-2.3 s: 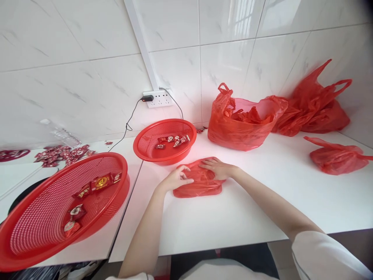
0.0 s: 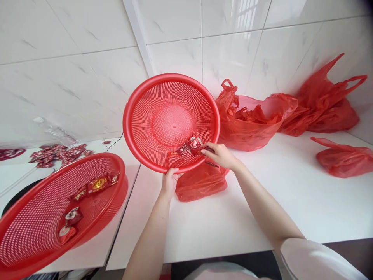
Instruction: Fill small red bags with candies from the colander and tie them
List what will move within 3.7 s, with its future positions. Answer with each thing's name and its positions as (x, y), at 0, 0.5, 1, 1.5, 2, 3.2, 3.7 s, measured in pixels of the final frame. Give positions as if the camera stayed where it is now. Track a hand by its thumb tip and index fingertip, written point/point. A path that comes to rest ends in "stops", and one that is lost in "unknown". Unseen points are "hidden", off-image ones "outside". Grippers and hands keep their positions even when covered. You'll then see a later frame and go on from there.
small red colander: (171, 124) (172, 121) (188, 124) (173, 122) (172, 121) (155, 124) (152, 124)
bunch of wrapped candies: (191, 146) (192, 145) (202, 151) (194, 147) (196, 143) (198, 174) (199, 174)
left hand: (178, 168)/(179, 161) (181, 169)/(183, 160) (187, 172)/(188, 163) (180, 168)/(181, 160) (179, 168)/(181, 160) (172, 166)/(172, 161) (171, 166)/(172, 162)
right hand: (202, 152)/(199, 151) (198, 155)/(194, 153) (190, 175)/(184, 166) (195, 161)/(187, 161) (197, 156)/(192, 154) (195, 166)/(189, 159) (193, 165)/(189, 156)

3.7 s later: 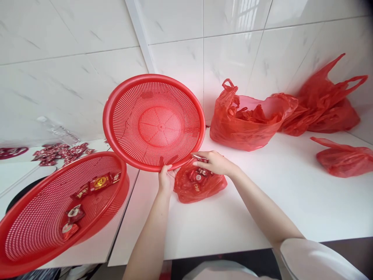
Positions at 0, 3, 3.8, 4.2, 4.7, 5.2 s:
small red plastic bag: (200, 184) (200, 184) (206, 168) (217, 154) (213, 158) (211, 176)
small red colander: (154, 123) (155, 140) stops
left hand: (172, 164)/(173, 160) (178, 168)/(176, 167) (167, 151)/(168, 158) (174, 141)/(171, 124) (186, 142)/(177, 123) (213, 150)/(210, 161)
right hand: (194, 164)/(190, 155) (143, 188)/(141, 188) (246, 128)/(243, 124) (254, 125)/(260, 104) (242, 129)/(241, 121) (219, 153)/(209, 141)

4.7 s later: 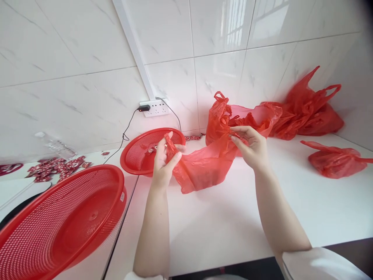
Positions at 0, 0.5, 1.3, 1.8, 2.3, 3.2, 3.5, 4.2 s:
small red plastic bag: (203, 167) (203, 185) (199, 184) (199, 180) (203, 185) (206, 178) (207, 174) (201, 182)
left hand: (181, 153)/(172, 134) (207, 159)/(205, 169) (190, 149)/(194, 158) (192, 152)/(194, 161) (203, 157)/(203, 157) (192, 149)/(192, 160) (221, 181)/(213, 159) (200, 154)/(211, 155)
right hand: (233, 138)/(231, 130) (211, 162)/(201, 151) (216, 149)/(220, 151) (218, 175)/(219, 175) (211, 182)/(201, 166) (210, 147)/(212, 155) (213, 160)/(214, 163) (221, 142)/(222, 143)

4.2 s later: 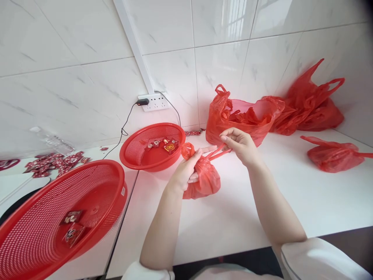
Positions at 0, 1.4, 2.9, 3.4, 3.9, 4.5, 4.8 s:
small red plastic bag: (202, 177) (202, 172) (201, 173) (210, 166) (214, 178) (286, 163) (314, 147)
left hand: (201, 149)/(212, 150) (201, 160)/(204, 165) (194, 152)/(202, 164) (188, 153)/(189, 165) (196, 162)/(195, 164) (190, 166)/(190, 167) (193, 168)/(192, 169)
right hand: (222, 136)/(223, 137) (204, 165)/(194, 156) (248, 123)/(238, 121) (264, 119)/(261, 123) (211, 177)/(208, 165) (299, 153)/(291, 149) (274, 118)/(269, 116)

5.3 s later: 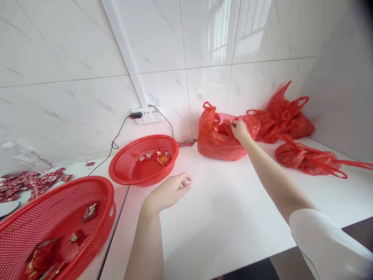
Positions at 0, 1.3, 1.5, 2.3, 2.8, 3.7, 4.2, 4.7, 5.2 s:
small red plastic bag: (245, 124) (252, 93) (224, 110) (192, 161) (198, 176) (218, 195) (201, 189) (198, 196) (196, 196)
left hand: (193, 184)/(192, 185) (194, 169)/(194, 173) (197, 166)/(191, 152) (174, 154)/(173, 160) (177, 160)/(181, 158) (198, 182)/(205, 184) (200, 190)/(201, 194) unknown
right hand: (232, 123)/(228, 123) (255, 107)/(250, 103) (229, 130)/(230, 132) (228, 153)/(228, 153) (204, 180)/(200, 182) (208, 180)/(214, 187) (214, 177)/(220, 186) (222, 188)/(213, 188) (218, 188)/(213, 187)

